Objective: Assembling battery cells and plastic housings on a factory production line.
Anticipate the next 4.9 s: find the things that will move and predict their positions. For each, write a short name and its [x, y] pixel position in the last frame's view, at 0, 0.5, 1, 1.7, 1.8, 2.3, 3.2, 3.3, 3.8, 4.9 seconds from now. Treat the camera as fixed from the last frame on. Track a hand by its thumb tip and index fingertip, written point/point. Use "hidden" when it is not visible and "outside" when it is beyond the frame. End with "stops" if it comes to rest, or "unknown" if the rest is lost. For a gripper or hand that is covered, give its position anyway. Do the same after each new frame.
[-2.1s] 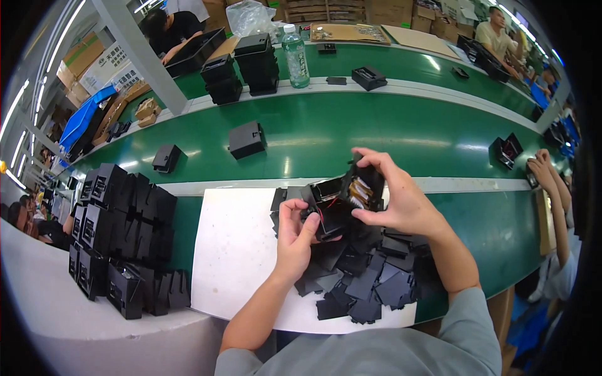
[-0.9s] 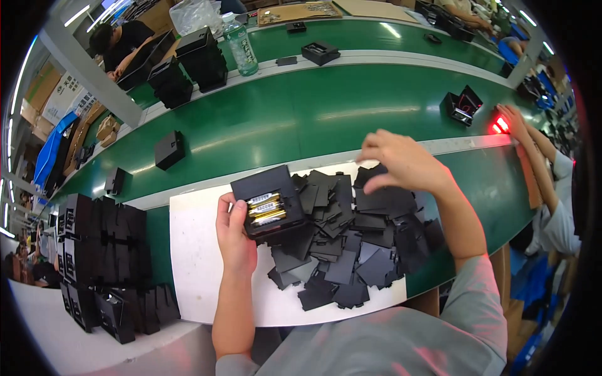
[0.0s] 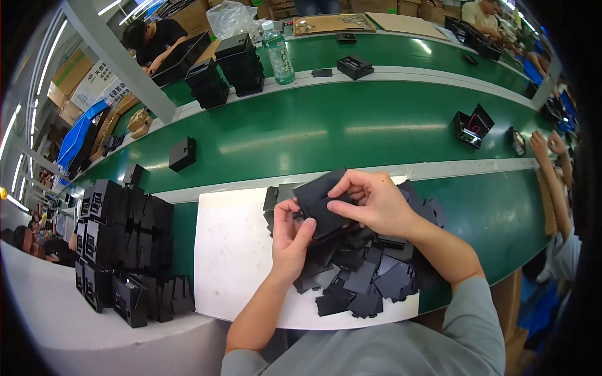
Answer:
black plastic battery-powered device: [325, 204] [332, 211] [363, 183] [287, 138] [220, 156] stops
black plastic battery-powered device: [472, 127] [472, 127] [472, 127] [430, 127] [428, 128] [379, 155] [334, 207] [331, 208] [341, 208] [333, 212]
flat black battery cover: [330, 215] [328, 221] [302, 202] hidden hidden hidden hidden hidden hidden hidden
left hand: [311, 225]/[299, 212] [316, 233]/[297, 217] [286, 200]/[275, 190] [251, 152]/[239, 146] [259, 160]/[248, 150] [347, 220]/[326, 179] [346, 245]/[319, 206] [339, 242]/[313, 205] [328, 240]/[317, 209] [286, 223]/[282, 221]
right hand: [338, 206]/[337, 196] [326, 215]/[323, 165] [338, 194]/[344, 136] [423, 133]/[422, 110] [420, 136]/[414, 108] [362, 177]/[357, 125] [332, 262]/[337, 155] [326, 256]/[334, 158] [338, 227]/[336, 175] [375, 224]/[364, 206]

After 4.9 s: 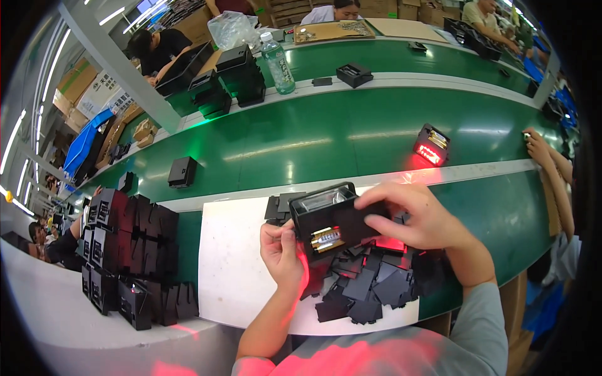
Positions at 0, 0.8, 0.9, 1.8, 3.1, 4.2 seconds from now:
black plastic battery-powered device: [329, 221] [328, 214] [332, 210] [290, 151] [203, 141] [203, 141]
black plastic battery-powered device: [432, 145] [432, 145] [432, 145] [366, 151] [303, 200] [375, 145]
flat black battery cover: [362, 222] [325, 227] [327, 223] hidden hidden hidden
flat black battery cover: hidden hidden hidden hidden [378, 187] [373, 150]
left hand: [287, 230]/[284, 229] [312, 231]/[291, 221] [312, 232]/[291, 222] [278, 153]/[268, 151] [265, 200]/[272, 203] [315, 153]/[309, 145]
right hand: [374, 232]/[362, 215] [345, 223]/[340, 194] [341, 210]/[351, 152] [388, 168]/[362, 133] [389, 185]/[386, 181] [383, 139]/[384, 126]

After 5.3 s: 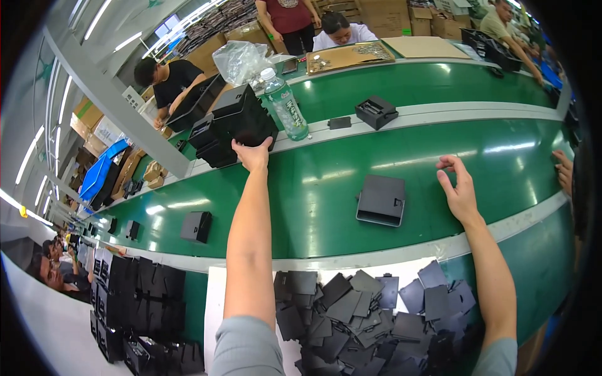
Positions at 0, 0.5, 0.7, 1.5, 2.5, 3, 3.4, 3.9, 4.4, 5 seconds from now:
black plastic housing: [233, 101] [232, 103] [233, 103] [211, 96] [196, 89] [220, 98] [226, 105] stops
left hand: [271, 138]/[235, 142] [272, 141]/[235, 145] [272, 142]/[235, 148] [221, 98]/[200, 110] [197, 89]/[192, 95] [230, 100]/[204, 102] [230, 103]/[208, 104] [224, 162]/[217, 150] [245, 237]/[249, 237] [245, 234]/[250, 234]
right hand: [442, 175]/[443, 160] [440, 177]/[441, 161] [440, 177]/[441, 161] [438, 181]/[440, 163] [436, 182]/[437, 172] stops

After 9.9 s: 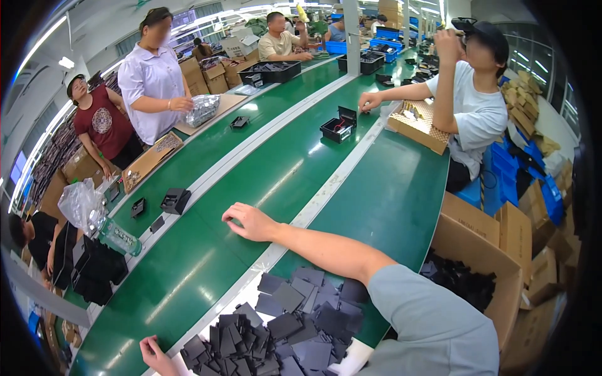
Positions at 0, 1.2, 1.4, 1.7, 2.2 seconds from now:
black plastic battery-powered device: [338, 127] [306, 146] [302, 155] [200, 325] [189, 373]
left hand: [149, 340]/[154, 341] [158, 339]/[162, 339] [159, 338]/[160, 336] [172, 326]/[179, 313] [195, 363]/[192, 358]
right hand: [231, 224]/[226, 221] [314, 155]/[317, 137] [311, 162]/[312, 148] [252, 299]/[239, 296] [246, 330]/[222, 331]

